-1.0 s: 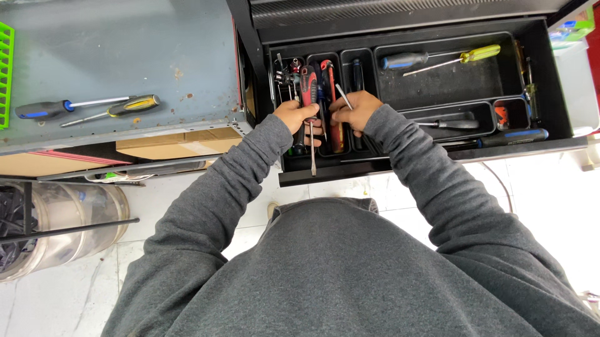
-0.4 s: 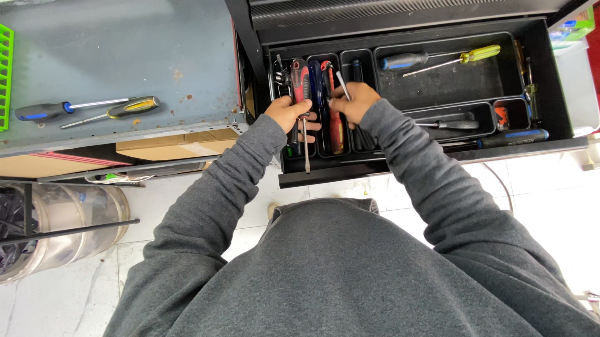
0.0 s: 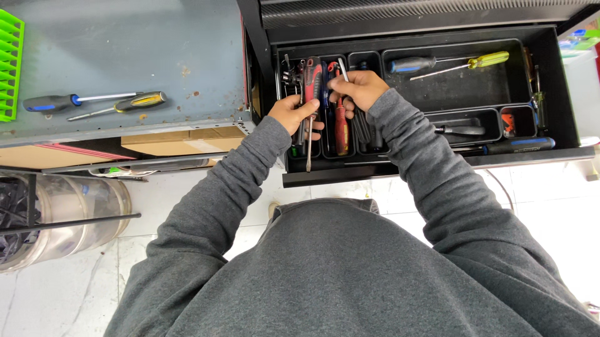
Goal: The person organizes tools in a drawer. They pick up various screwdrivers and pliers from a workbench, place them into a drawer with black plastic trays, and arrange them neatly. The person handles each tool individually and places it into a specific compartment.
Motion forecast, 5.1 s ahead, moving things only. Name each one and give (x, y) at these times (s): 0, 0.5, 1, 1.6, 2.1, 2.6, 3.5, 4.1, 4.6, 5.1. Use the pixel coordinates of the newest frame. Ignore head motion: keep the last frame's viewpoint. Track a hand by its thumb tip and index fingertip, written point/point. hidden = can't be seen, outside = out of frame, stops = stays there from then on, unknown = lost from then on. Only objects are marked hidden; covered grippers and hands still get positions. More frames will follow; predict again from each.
red and black flathead screwdriver: (311, 101) (316, 111) (337, 102) (327, 118) stops
slim black screwdriver: (301, 122) (305, 108) (293, 101) (293, 101) (296, 102) (303, 101) (322, 94) (324, 99) (323, 91) (323, 91)
black-handled driver with thick silver shaft: (351, 92) (356, 91) (370, 109) (337, 126) (338, 120) (341, 115) (359, 105) (347, 103) (407, 102) (451, 99)
left hand: (320, 102)/(315, 104) (324, 101)/(315, 120) (293, 76)/(310, 99) (295, 104)/(303, 91) (299, 104)/(301, 91) (305, 102)/(307, 89) (318, 107)/(321, 95) (320, 98)/(326, 90) (343, 127)/(337, 105) (422, 137)/(420, 126)
right hand: (333, 86)/(331, 84) (338, 104)/(326, 69) (346, 128)/(350, 113) (320, 135)/(337, 123) (323, 136)/(326, 109) (327, 138)/(329, 111) (340, 105)/(339, 84) (334, 114)/(340, 116) (411, 78)/(393, 82) (470, 79)/(458, 70)

